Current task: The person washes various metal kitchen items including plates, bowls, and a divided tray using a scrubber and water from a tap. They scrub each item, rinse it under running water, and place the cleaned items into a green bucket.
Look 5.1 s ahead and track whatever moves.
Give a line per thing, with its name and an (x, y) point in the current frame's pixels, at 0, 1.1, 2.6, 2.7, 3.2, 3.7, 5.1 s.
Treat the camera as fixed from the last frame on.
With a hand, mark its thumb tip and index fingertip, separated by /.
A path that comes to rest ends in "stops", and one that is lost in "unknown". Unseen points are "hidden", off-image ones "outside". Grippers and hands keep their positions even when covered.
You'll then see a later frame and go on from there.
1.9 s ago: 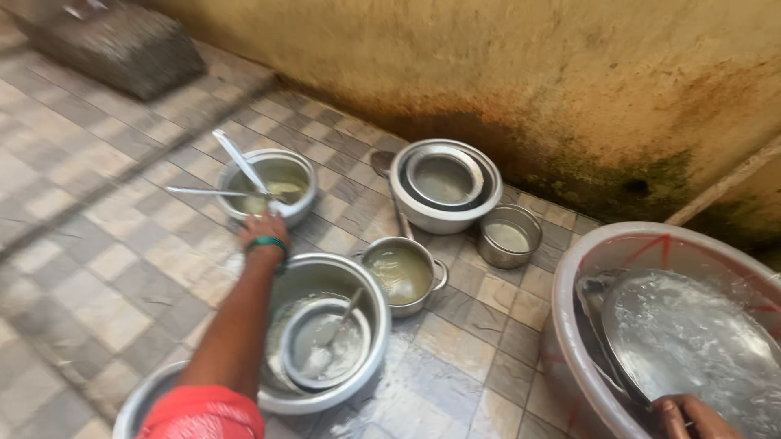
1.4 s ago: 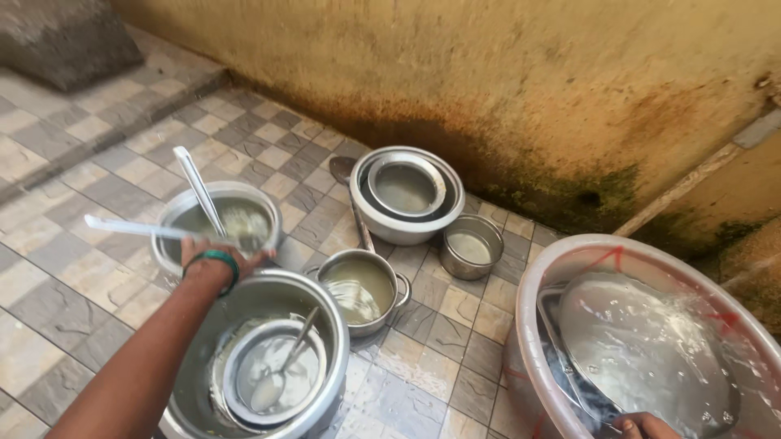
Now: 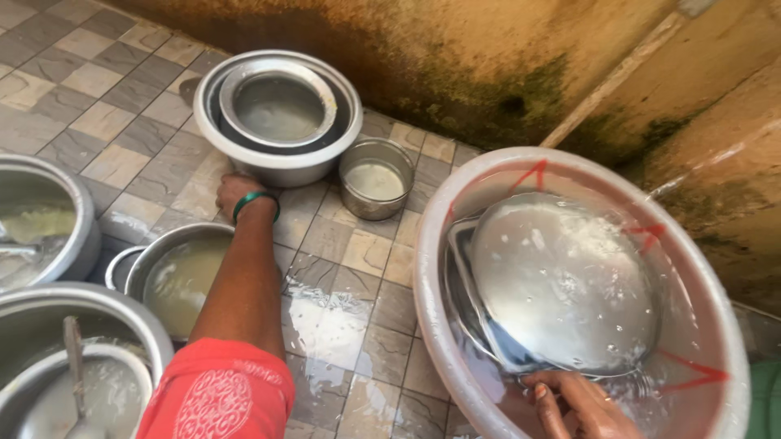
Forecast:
round steel plate: (561, 283) (573, 296) (546, 293) (546, 293) (546, 293) (574, 295) (575, 319)
long steel spatula: (222, 171) (358, 407) stops
left hand: (244, 178)/(235, 186) (366, 225)/(367, 216) (506, 318)/(498, 312) (513, 334)/(505, 322) (375, 225)/(396, 208) (93, 279)/(157, 268) (22, 258)/outside
right hand: (538, 386)/(534, 375) (534, 391)/(530, 380) (534, 355)/(534, 356) (588, 324)/(573, 323) (448, 255)/(415, 255) (620, 233)/(591, 222) (550, 192)/(525, 194)

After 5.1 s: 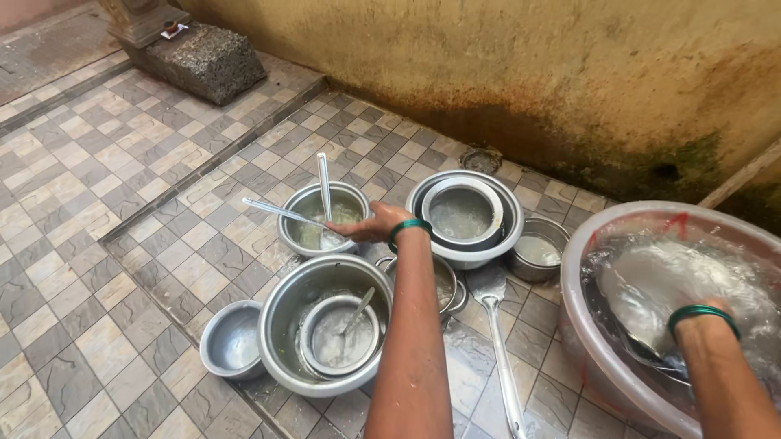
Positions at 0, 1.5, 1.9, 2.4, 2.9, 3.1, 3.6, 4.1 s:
round steel plate: (677, 299) (672, 313) (725, 300) (721, 297) (620, 376) (631, 383) (623, 370) (625, 366)
left hand: (373, 208)/(326, 220) (606, 253)/(565, 228) (661, 276)/(634, 251) (668, 236)/(675, 257) (539, 326)/(546, 299) (544, 326)/(552, 300) (549, 307)/(550, 298) (546, 322)/(550, 295)
right hand: (657, 206)/(639, 206) (763, 318)/(757, 304) outside outside (629, 411)/(645, 369) (591, 375)/(591, 338) (589, 341)/(590, 316) (649, 371)/(669, 341)

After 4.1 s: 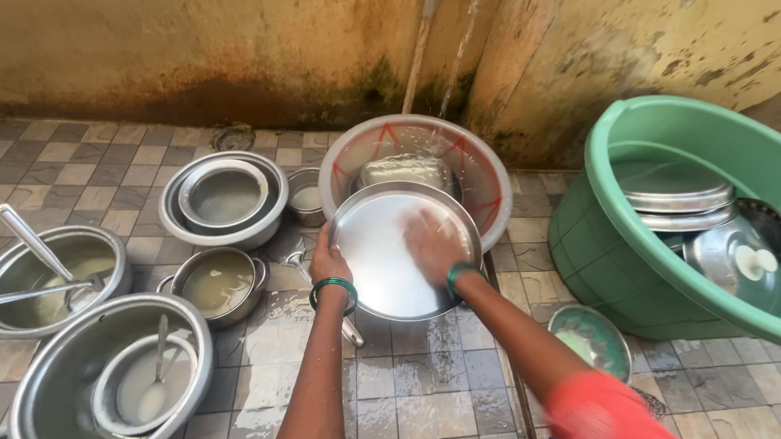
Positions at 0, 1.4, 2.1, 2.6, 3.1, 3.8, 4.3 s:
round steel plate: (404, 251) (409, 247) (412, 251) (423, 247) stops
left hand: (335, 252)/(329, 229) (343, 235)/(339, 220) (348, 234)/(345, 220) (355, 244)/(348, 220) (353, 251)/(345, 232) (353, 244)/(349, 224) (358, 253)/(346, 229)
right hand: (409, 244)/(414, 218) (382, 315)/(390, 316) (400, 325)/(401, 325) (430, 317)/(425, 311) (396, 323)/(392, 318) (448, 331)/(440, 326) (477, 321)/(464, 315)

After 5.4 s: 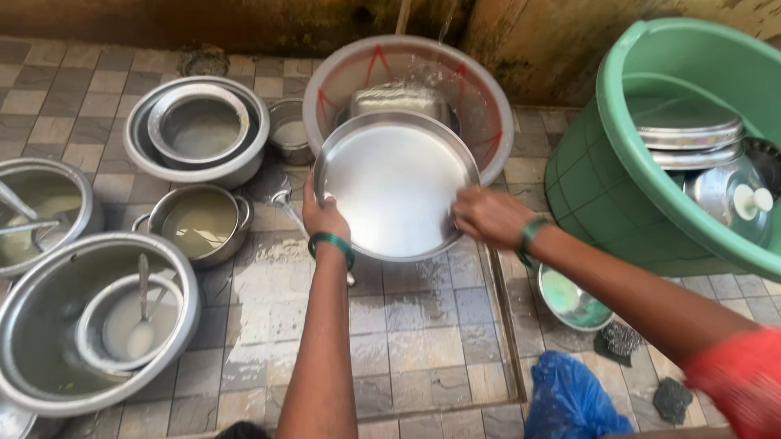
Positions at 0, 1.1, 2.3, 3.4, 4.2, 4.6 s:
round steel plate: (397, 187) (404, 198) (417, 198) stops
left hand: (329, 197)/(311, 170) (319, 171)/(328, 172) (335, 182)/(338, 185) (332, 173)/(342, 165) (334, 167)/(341, 163) (333, 164)/(339, 159)
right hand: (457, 220)/(458, 212) (366, 256)/(348, 232) (356, 164)/(346, 145) (360, 170)/(380, 134) (367, 249)/(357, 223) (397, 167)/(404, 141)

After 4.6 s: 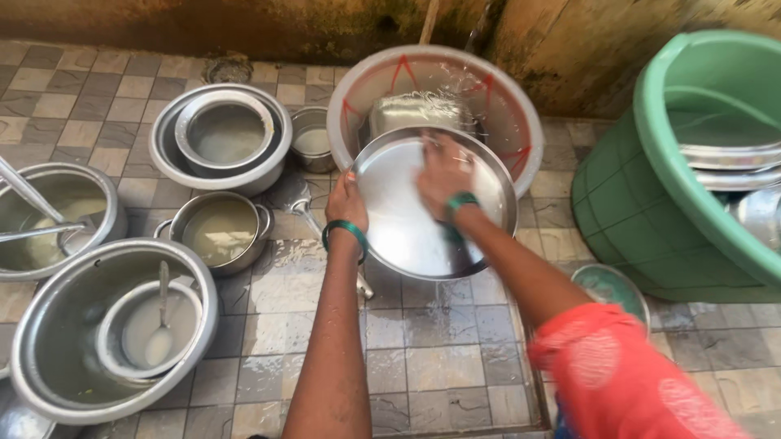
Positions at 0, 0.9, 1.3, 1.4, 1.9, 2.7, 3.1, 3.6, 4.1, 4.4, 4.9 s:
round steel plate: (432, 204) (443, 227) (526, 264) (514, 230) (463, 206) (483, 185) (474, 208) (513, 158) (488, 156) (493, 127) (534, 89)
left hand: (347, 170)/(352, 165) (380, 165)/(355, 133) (583, 311)/(520, 238) (594, 266)/(524, 225) (404, 153)/(427, 210) (436, 154)/(444, 222) (451, 189)/(446, 252) (535, 252)/(511, 255) (507, 239)/(488, 245) (511, 224)/(482, 217) (569, 185)/(564, 152)
right hand: (412, 175)/(420, 147) (509, 235)/(501, 184) (538, 248)/(495, 224) (546, 244)/(498, 225) (528, 142)/(541, 116) (546, 109)/(540, 80) (516, 99)/(526, 53) (538, 46)/(516, 66) (481, 59)/(468, 69) (487, 93)/(512, 66) (549, 14)/outside

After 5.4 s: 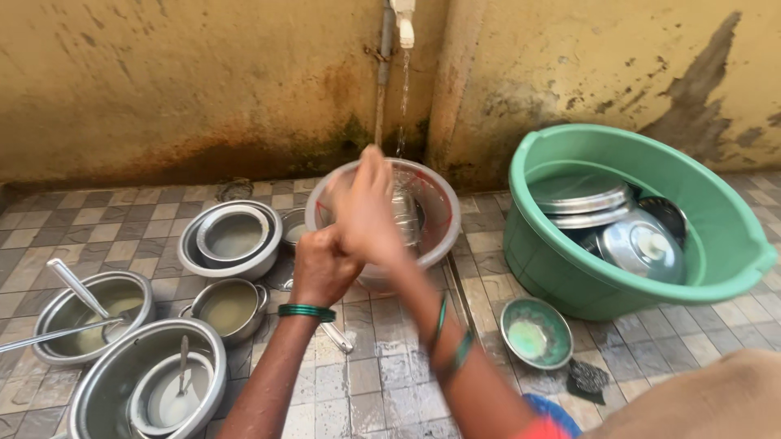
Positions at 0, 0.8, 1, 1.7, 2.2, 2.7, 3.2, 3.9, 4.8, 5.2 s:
round steel plate: (360, 207) (397, 201) (400, 194) (364, 215) (342, 218) (345, 245) (302, 253) (322, 249) (376, 232) (394, 228)
left hand: (364, 248)/(357, 247) (401, 254)/(393, 231) (400, 239)/(391, 231) (325, 213)/(338, 218) (269, 210)/(302, 206) (310, 205)/(308, 242) (229, 229)/(241, 231) (253, 242)/(280, 240) (334, 225)/(327, 208) (342, 227)/(338, 225)
right hand: (349, 175)/(378, 154) (410, 185)/(435, 146) (382, 216)/(405, 169) (399, 133)/(400, 128) (380, 174)/(398, 156) (351, 188)/(362, 211) (359, 245)/(377, 263) (349, 279)/(331, 256) (415, 229)/(415, 224) (385, 197)/(383, 185)

